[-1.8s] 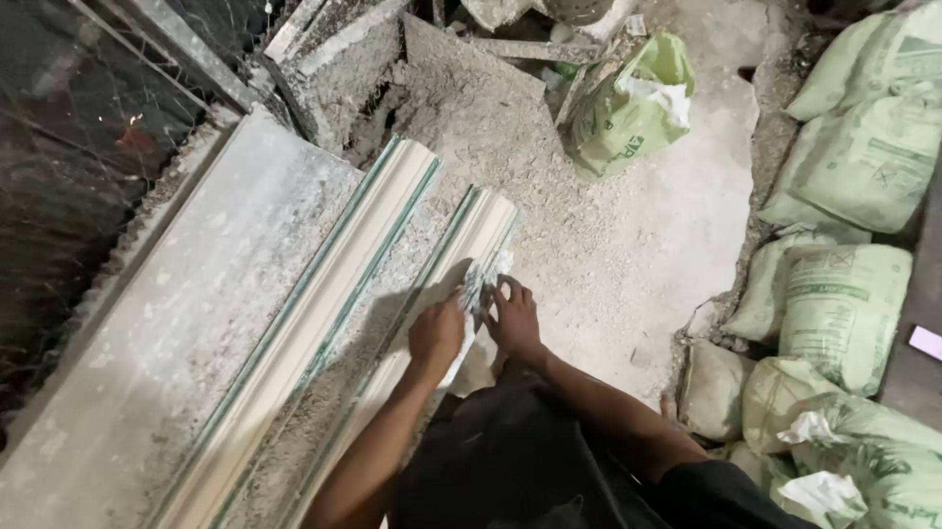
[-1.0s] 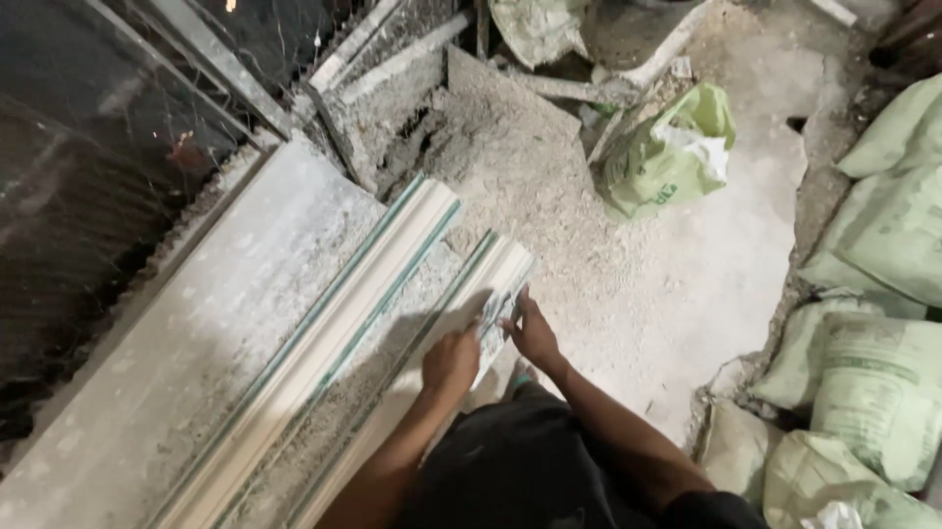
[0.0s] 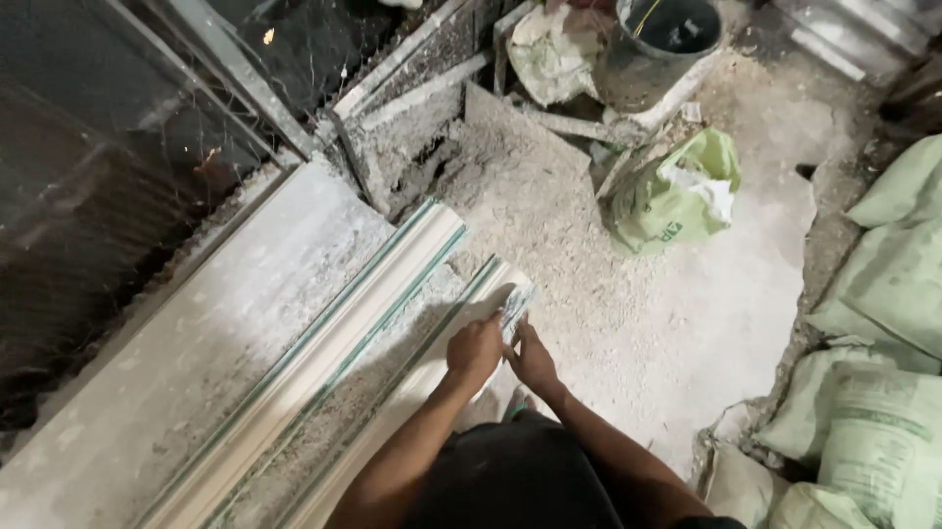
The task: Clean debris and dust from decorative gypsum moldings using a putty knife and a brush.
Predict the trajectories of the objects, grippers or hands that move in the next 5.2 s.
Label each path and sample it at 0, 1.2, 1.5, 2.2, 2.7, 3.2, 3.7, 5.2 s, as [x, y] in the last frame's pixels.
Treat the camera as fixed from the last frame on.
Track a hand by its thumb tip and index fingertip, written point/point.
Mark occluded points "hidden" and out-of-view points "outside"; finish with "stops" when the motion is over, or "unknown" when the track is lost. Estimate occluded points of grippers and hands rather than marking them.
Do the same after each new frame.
putty knife with purple and yellow handle: [505, 316] [472, 343] [458, 372] [458, 401] [541, 300] [514, 302] [529, 313] outside
left hand: [498, 334]/[498, 317] [460, 368]/[465, 337] [430, 419]/[434, 387] [423, 443]/[431, 418] [531, 313]/[532, 305] [490, 332]/[492, 340] [496, 330]/[490, 314] outside
right hand: [503, 345]/[515, 327] [495, 335]/[518, 305] [512, 339]/[516, 318] [513, 344]/[518, 331] [520, 349]/[519, 330] [519, 346]/[519, 338] [549, 348]/[543, 336] outside

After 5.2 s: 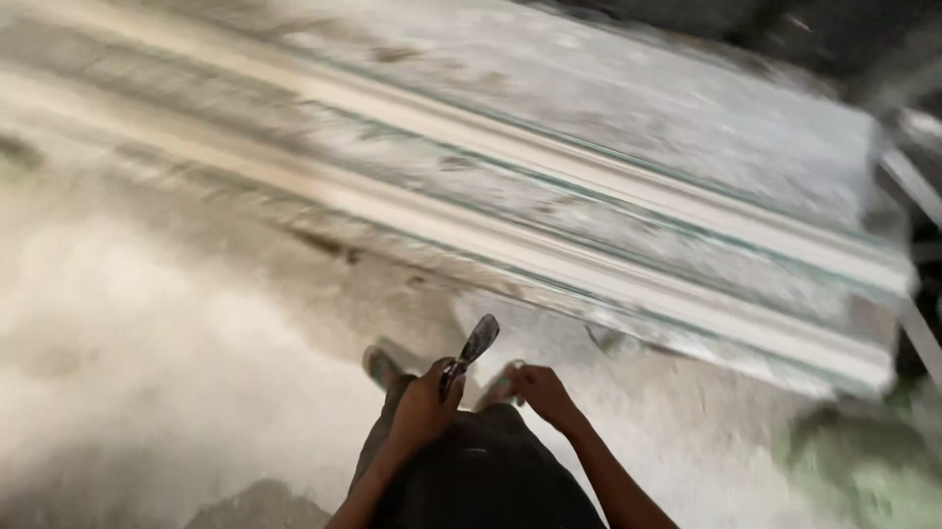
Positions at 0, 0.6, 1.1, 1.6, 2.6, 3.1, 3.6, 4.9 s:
putty knife with purple and yellow handle: [468, 354] [169, 399] [67, 237] outside outside outside stops
left hand: [460, 384]/[453, 366] [152, 426]/[177, 426] [38, 259]/[61, 267] outside outside unknown
right hand: [513, 375]/[511, 393] [290, 331]/[285, 326] [119, 219]/[121, 222] outside outside outside outside [26, 20]/[50, 26]

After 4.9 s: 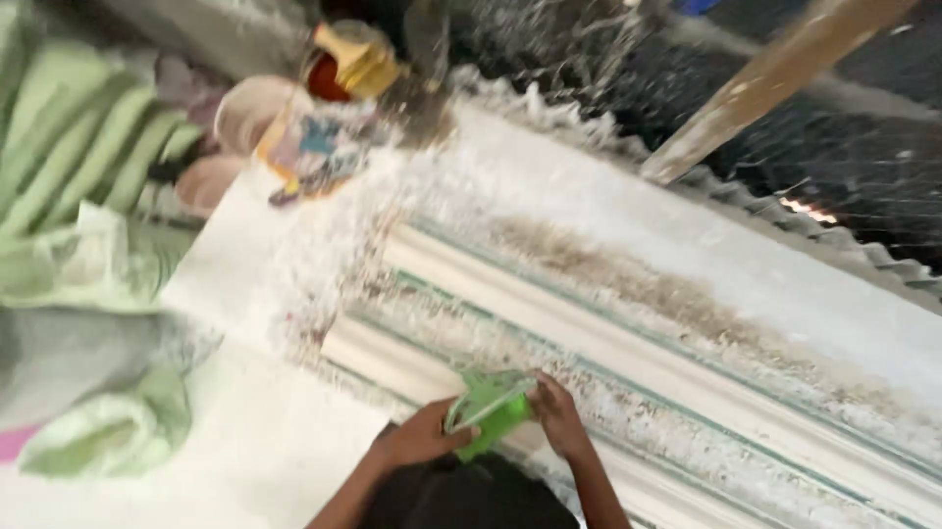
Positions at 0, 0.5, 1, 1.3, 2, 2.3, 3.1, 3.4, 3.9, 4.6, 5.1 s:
green plastic hand brush: [489, 407] [381, 378] [333, 287] [338, 305] [308, 237] [308, 205] [375, 196] [389, 187] [385, 197] [377, 224] [463, 264]
left hand: [468, 435]/[468, 426] [370, 375]/[377, 397] [330, 320]/[333, 308] [343, 316]/[337, 326] [305, 234]/[307, 256] [308, 213]/[302, 230] [355, 208]/[364, 195] [376, 203]/[380, 185] [386, 217]/[386, 170] [393, 228]/[375, 215] [466, 269]/[450, 244]
right hand: [532, 391]/[525, 376] [463, 387]/[474, 363] [457, 391]/[460, 376] [459, 388]/[462, 375] [451, 387]/[457, 372] [478, 369]/[481, 353] [540, 308]/[548, 303] stops

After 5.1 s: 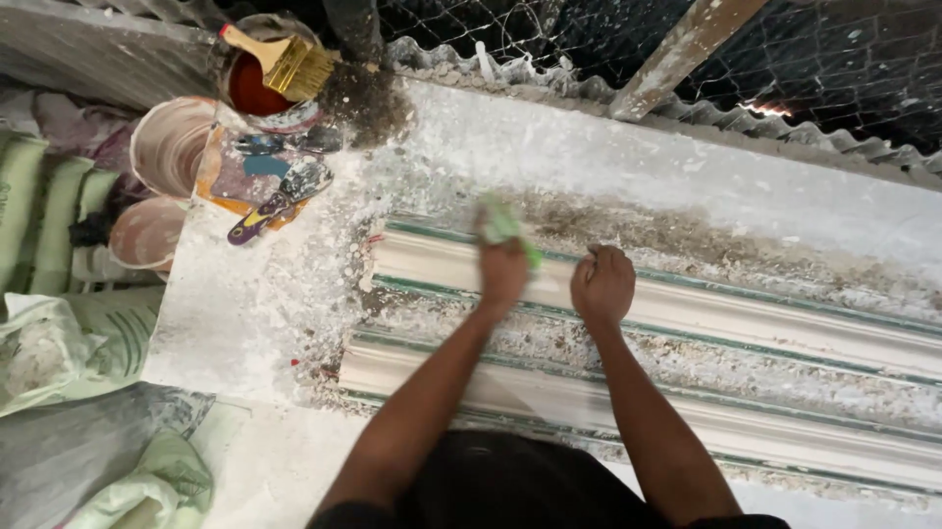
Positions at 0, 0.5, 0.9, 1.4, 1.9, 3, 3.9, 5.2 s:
green plastic hand brush: [503, 231] [503, 207] [430, 120] [461, 119] [573, 195] [353, 290] [453, 312] [590, 345]
left hand: [514, 237]/[486, 212] [521, 224]/[510, 221] [455, 161]/[443, 106] [452, 135]/[453, 141] [554, 216]/[567, 181] [381, 300]/[345, 272] [478, 340]/[472, 327] [589, 353]/[560, 341]
right hand: [592, 262]/[592, 255] [592, 263]/[592, 255] [591, 266]/[589, 255] [593, 265]/[589, 254] [591, 270]/[588, 257] [591, 266]/[591, 258] [627, 368]/[631, 337] [683, 369]/[677, 337]

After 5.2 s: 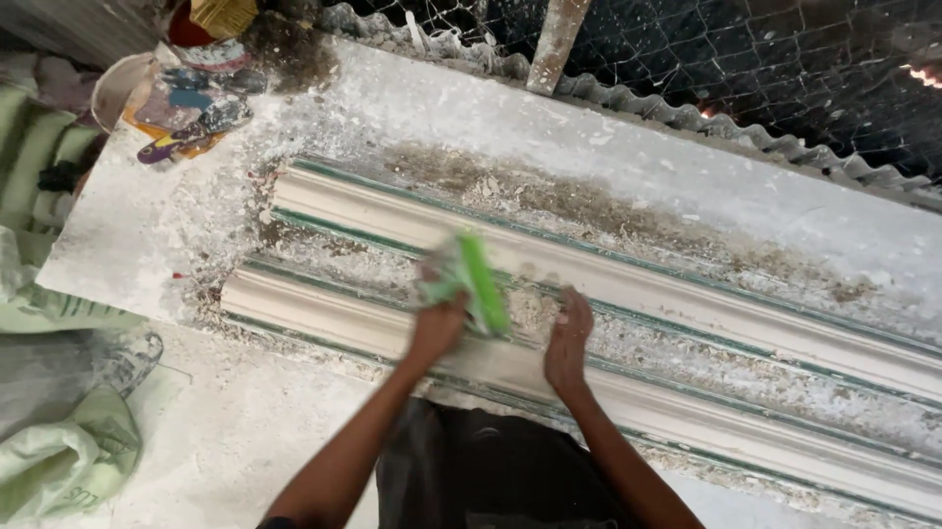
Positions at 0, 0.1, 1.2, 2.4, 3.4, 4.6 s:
green plastic hand brush: [468, 285] [381, 226] [375, 123] [545, 125] [297, 164] [215, 354]
left hand: [465, 292]/[441, 280] [403, 237]/[349, 205] [403, 145]/[384, 119] [525, 138]/[520, 141] [308, 187]/[309, 187] [215, 369]/[216, 373]
right hand: [559, 318]/[560, 291] [574, 310]/[578, 284] [600, 251]/[615, 230] [600, 248]/[618, 233] [600, 245]/[605, 234] [403, 344]/[405, 325]

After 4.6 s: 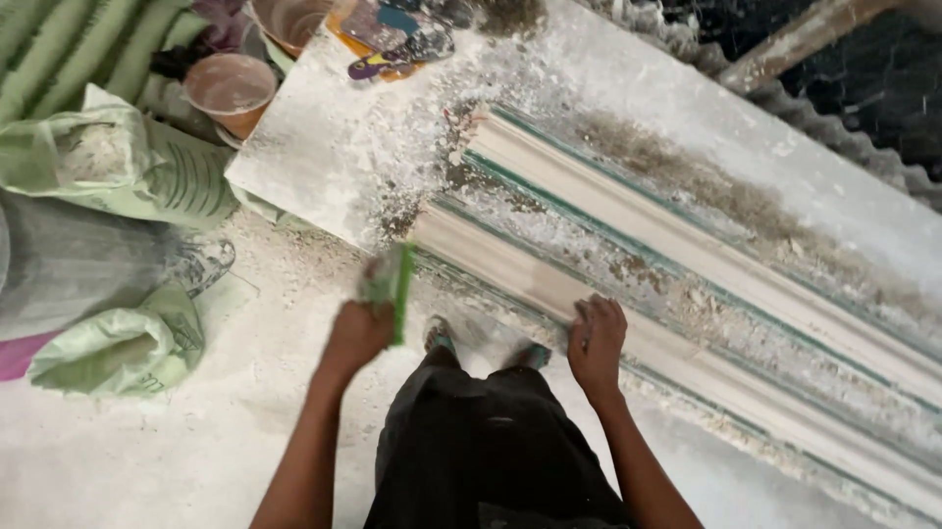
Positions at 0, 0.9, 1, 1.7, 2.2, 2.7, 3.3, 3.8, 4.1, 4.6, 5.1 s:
green plastic hand brush: [390, 291] [491, 317] [531, 352] [591, 365] [639, 404] [596, 361] [596, 317] [592, 324] [574, 275] [645, 327] [594, 276]
left hand: [393, 306]/[385, 309] [508, 354]/[493, 305] [525, 369]/[524, 319] [585, 378]/[545, 339] [633, 413]/[620, 384] [596, 382]/[590, 361] [622, 310]/[587, 294] [592, 319]/[556, 288] [584, 265]/[524, 231] [659, 307]/[628, 290] [604, 280]/[574, 250]
right hand: [576, 319]/[574, 301] [567, 367]/[543, 376] [576, 368]/[547, 372] [640, 376]/[601, 373] [652, 388]/[619, 381] [668, 395]/[636, 388] [682, 402]/[663, 407] [702, 392]/[683, 387] [717, 361]/[709, 369] [723, 340]/[718, 324] [717, 338]/[715, 325]

